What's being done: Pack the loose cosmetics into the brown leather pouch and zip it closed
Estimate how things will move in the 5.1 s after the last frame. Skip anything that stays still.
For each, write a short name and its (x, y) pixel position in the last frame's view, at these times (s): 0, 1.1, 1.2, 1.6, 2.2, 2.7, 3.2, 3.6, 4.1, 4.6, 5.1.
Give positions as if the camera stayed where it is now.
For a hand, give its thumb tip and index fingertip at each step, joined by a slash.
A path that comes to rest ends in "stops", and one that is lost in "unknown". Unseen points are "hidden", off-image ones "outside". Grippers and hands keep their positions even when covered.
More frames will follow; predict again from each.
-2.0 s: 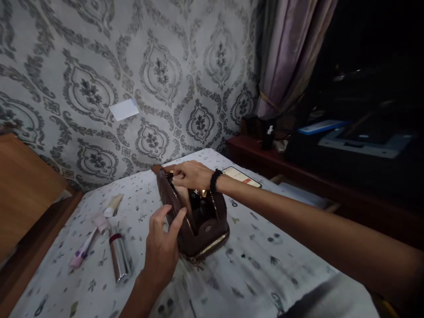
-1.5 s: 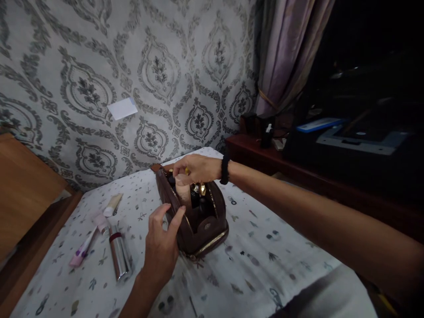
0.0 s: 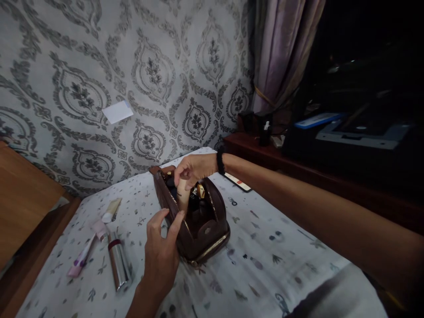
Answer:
right hand: (185, 195)/(177, 187) (187, 193)/(176, 188) (188, 192)/(174, 188) (187, 194)/(172, 185) (181, 195)/(182, 185) (180, 193)/(180, 185) (177, 196)/(179, 187) (176, 189)/(178, 187) (179, 189)/(178, 186) (178, 191)/(171, 181) (174, 190)/(170, 187)

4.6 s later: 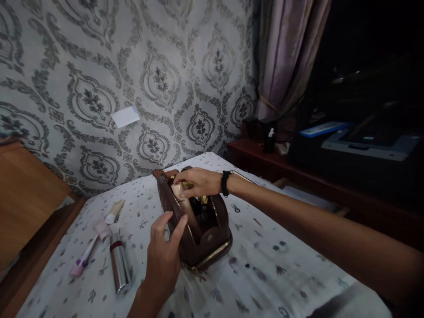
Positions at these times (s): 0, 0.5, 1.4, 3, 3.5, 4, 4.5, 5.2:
cream tube with white cap: (115, 211) (115, 211) (115, 211) (115, 211) (115, 211) (115, 211) (114, 210) (125, 195)
left hand: (170, 233)/(185, 215) (168, 233)/(185, 215) (170, 234)/(185, 216) (169, 236)/(185, 216) (165, 242)/(175, 221) (111, 238)/(118, 222) (115, 216)/(108, 214) (115, 198)/(115, 190)
right hand: (181, 195)/(174, 185) (177, 194)/(173, 191) (175, 189)/(180, 187) (178, 178)/(180, 182) outside unknown

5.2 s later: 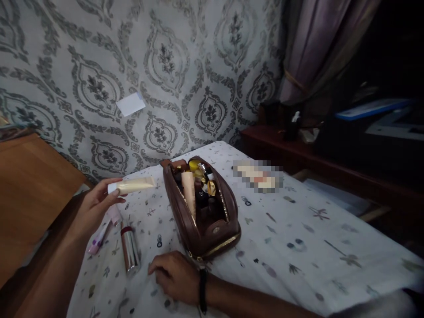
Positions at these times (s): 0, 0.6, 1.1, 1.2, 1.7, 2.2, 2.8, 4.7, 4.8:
cream tube with white cap: (131, 185) (167, 161) (197, 196) (198, 198) (201, 208) (202, 212) (206, 209) (204, 218) (204, 218)
left hand: (120, 188)/(121, 180) (162, 155)/(157, 149) (196, 189)/(193, 184) (198, 194)/(196, 189) (202, 208)/(201, 202) (204, 212)/(200, 209) (204, 210)/(202, 206) (133, 229)/(151, 221) (128, 220)/(138, 213)

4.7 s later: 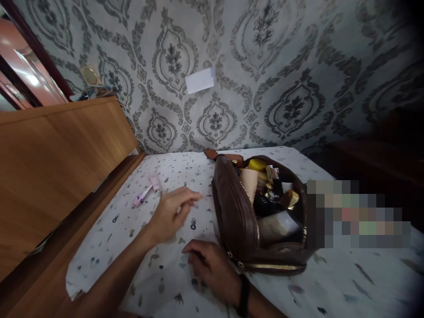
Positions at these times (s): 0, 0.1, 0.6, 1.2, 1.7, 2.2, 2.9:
left hand: (193, 206)/(214, 207) (177, 193)/(186, 192) (167, 198)/(160, 197) (170, 200)/(163, 196) (171, 199)/(163, 195) (165, 195)/(163, 194) (158, 184)/(155, 186)

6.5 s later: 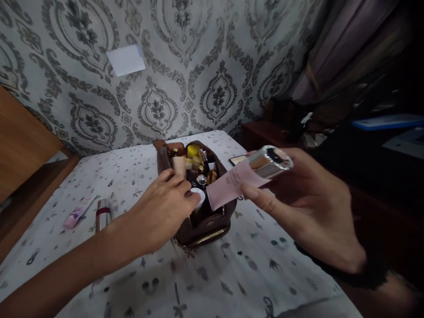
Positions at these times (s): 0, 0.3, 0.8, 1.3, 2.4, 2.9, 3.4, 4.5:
peach-beige cosmetic tube: (180, 167) (180, 167) (180, 167) (180, 167) (174, 168) (185, 170) (190, 169) (190, 171)
pale pink tube with silver cap: hidden (224, 182) (212, 196) (205, 195) (212, 195) stops
left hand: (177, 209)/(187, 210) (178, 208)/(187, 209) (179, 208)/(186, 211) (179, 213)/(188, 210) (172, 195)/(190, 191) (170, 197)/(187, 193) (174, 196)/(192, 191) (129, 219)/(141, 211)

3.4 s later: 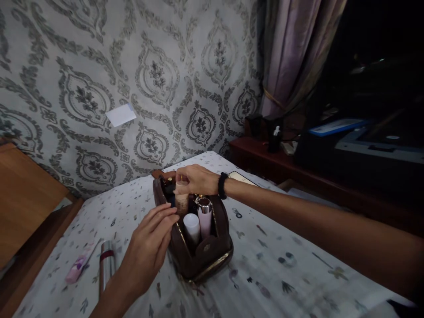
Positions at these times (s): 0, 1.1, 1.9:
left hand: (167, 227)/(182, 219) (130, 258)/(141, 247) (73, 268)/(71, 268)
right hand: (174, 192)/(177, 185) (177, 183)/(175, 184) (178, 182)/(176, 183)

